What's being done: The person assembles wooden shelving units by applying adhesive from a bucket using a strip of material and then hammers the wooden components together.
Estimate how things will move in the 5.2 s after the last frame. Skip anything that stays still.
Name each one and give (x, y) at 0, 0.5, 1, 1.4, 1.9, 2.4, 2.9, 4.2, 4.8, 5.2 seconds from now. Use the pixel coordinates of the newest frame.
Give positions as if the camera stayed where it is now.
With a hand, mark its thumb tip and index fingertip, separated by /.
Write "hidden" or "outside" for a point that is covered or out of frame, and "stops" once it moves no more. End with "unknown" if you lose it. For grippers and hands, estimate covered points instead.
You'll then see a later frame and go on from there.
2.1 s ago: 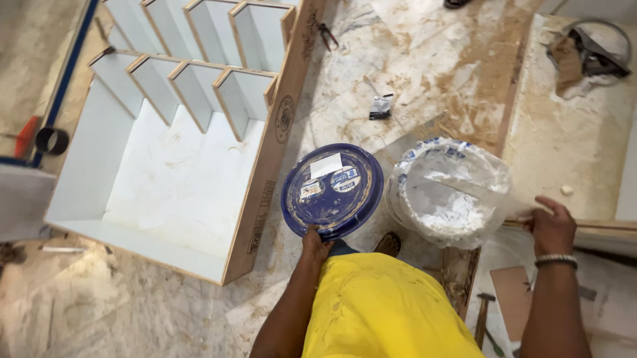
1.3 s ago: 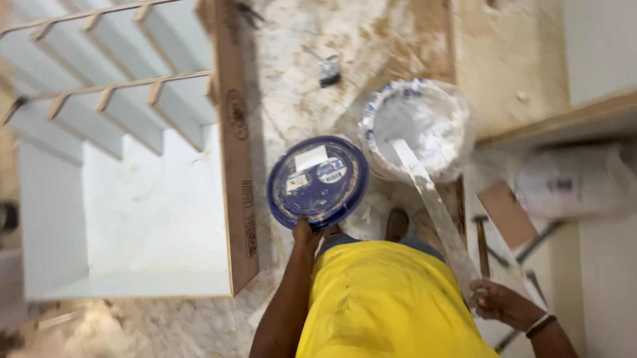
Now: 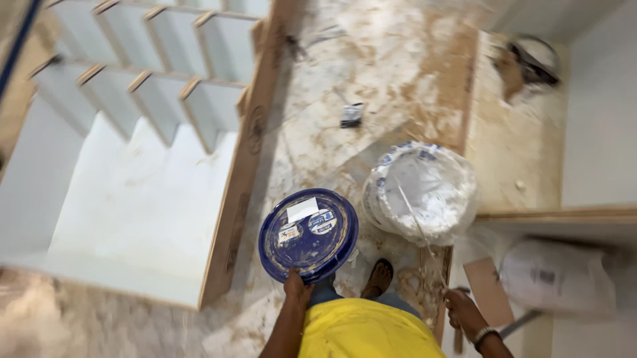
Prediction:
round blue bucket lid: (309, 236) (326, 211) (317, 259) (322, 244) (308, 272) (324, 258) (316, 259) (367, 171) (419, 181) (416, 166)
long glue-coated laminate strip: (423, 237) (429, 251) (438, 264) (427, 285) (447, 284) (426, 276) (446, 284) (469, 284) (500, 276) (445, 216)
left hand: (295, 263)/(301, 263) (300, 235)/(308, 238) (292, 281)/(300, 280) (296, 268)/(305, 267) (287, 290)/(294, 288) (298, 278)/(305, 277) (293, 280)/(298, 280) (333, 194)/(333, 199) (385, 184)/(374, 184) (390, 178)/(396, 186)
right hand: (443, 286)/(446, 295) (437, 326)/(440, 321) (438, 335)/(431, 328) (422, 349)/(428, 344) (440, 357)/(459, 344) (419, 357)/(437, 340) outside outside/(450, 354) (426, 344)/(428, 335) (400, 275)/(399, 265)

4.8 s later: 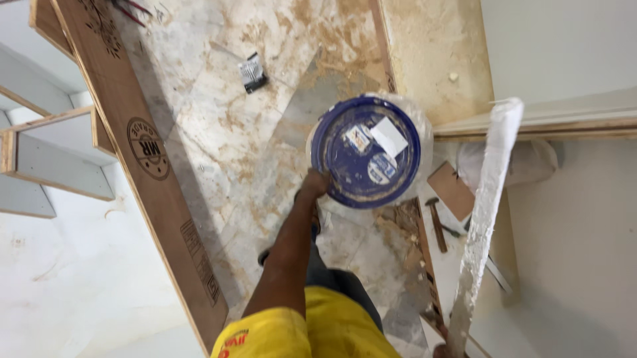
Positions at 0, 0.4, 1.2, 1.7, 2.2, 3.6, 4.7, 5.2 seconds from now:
round blue bucket lid: (365, 151) (363, 165) (304, 96) hidden hidden hidden hidden hidden
long glue-coated laminate strip: (481, 231) (413, 201) outside outside outside outside outside outside
left hand: (330, 166)/(318, 167) (339, 187)/(347, 183) outside outside outside outside outside outside
right hand: (441, 338)/(436, 315) (393, 289)/(385, 268) outside outside outside outside outside outside

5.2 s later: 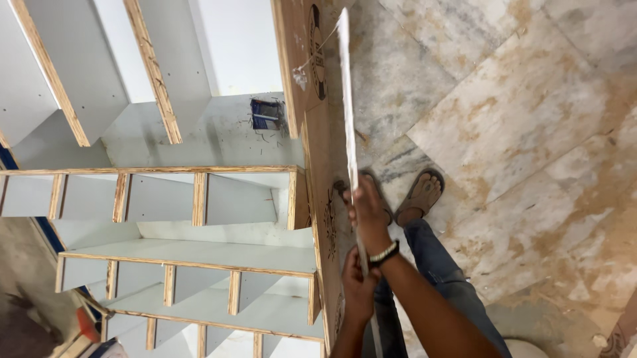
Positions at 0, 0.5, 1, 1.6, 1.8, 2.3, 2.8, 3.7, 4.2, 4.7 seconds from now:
long glue-coated laminate strip: (355, 199) (314, 178) (353, 208) (322, 217) (330, 240) outside (550, 317) hidden hidden hidden
left hand: (376, 266)/(368, 244) (353, 253)/(351, 234) (379, 287)/(373, 269) (361, 285)/(358, 271) (359, 312)/(358, 295) outside outside/(413, 352) (221, 157)/(242, 121) unknown
right hand: (355, 189)/(357, 174) (315, 178)/(315, 163) (351, 221)/(354, 198) (317, 218)/(323, 201) (325, 249)/(330, 225) outside/(340, 350) outside/(476, 283) unknown

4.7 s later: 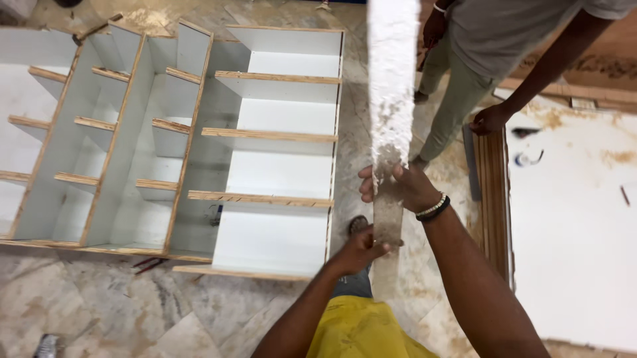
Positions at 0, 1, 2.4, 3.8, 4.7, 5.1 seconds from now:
long glue-coated laminate strip: (390, 154) outside outside (362, 32) (374, 9) outside
left hand: (389, 246)/(394, 235) (421, 9)/(395, 4) (334, 7)/(330, 19) (390, 74)/(385, 87) (376, 45)/(374, 55) (365, 5)/(363, 14)
right hand: (396, 169)/(364, 173) outside outside/(299, 8) (359, 28)/(355, 37) (367, 5)/(363, 16) outside

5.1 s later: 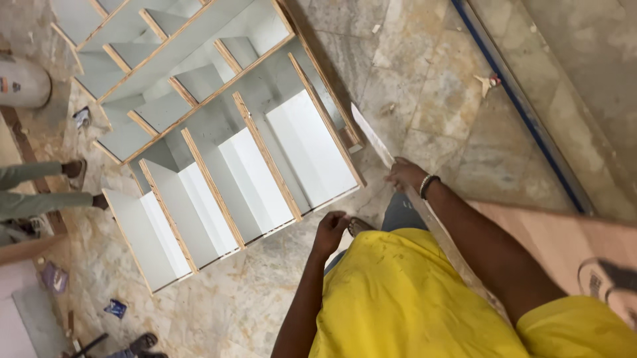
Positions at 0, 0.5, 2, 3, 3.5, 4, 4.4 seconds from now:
long glue-coated laminate strip: (410, 187) (364, 125) (408, 137) (99, 323) outside outside outside
left hand: (347, 217)/(346, 216) (344, 209)/(342, 211) (347, 224)/(339, 226) outside outside outside outside
right hand: (385, 169)/(386, 163) (350, 116)/(348, 104) (388, 132)/(390, 116) (120, 345)/(107, 303) outside outside outside

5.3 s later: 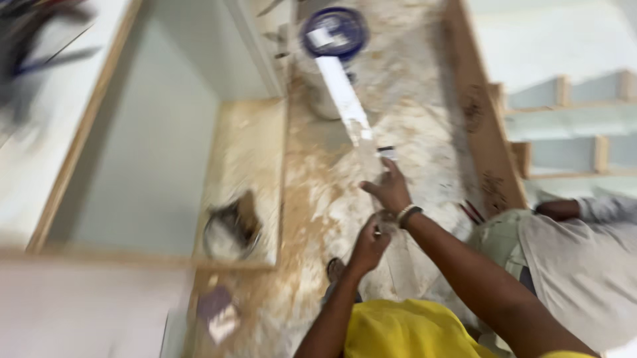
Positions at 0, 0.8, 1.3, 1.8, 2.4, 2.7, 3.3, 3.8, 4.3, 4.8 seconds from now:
round blue bucket lid: (334, 34) (334, 34) (334, 34) (335, 35) (310, 18) (300, 7) (321, 33) stops
long glue-coated laminate strip: (370, 159) (362, 66) (403, 50) (382, 39) (388, 48) (364, 39) hidden hidden hidden hidden
left hand: (390, 231)/(392, 210) (379, 78)/(380, 81) (324, 48)/(316, 59) (314, 57)/(304, 67) (283, 38)/(287, 44) (278, 30)/(282, 36) (308, 37)/(311, 48) (317, 50)/(313, 58) (359, 83)/(346, 83) (399, 103)/(396, 109)
right hand: (361, 181)/(382, 156) (381, 85)/(390, 67) (406, 64)/(415, 54) (382, 43)/(394, 39) (382, 51)/(394, 50) (357, 44)/(370, 40) (353, 20)/(362, 20) (361, 123)/(368, 135) (345, 130)/(349, 133) (407, 113)/(412, 116)

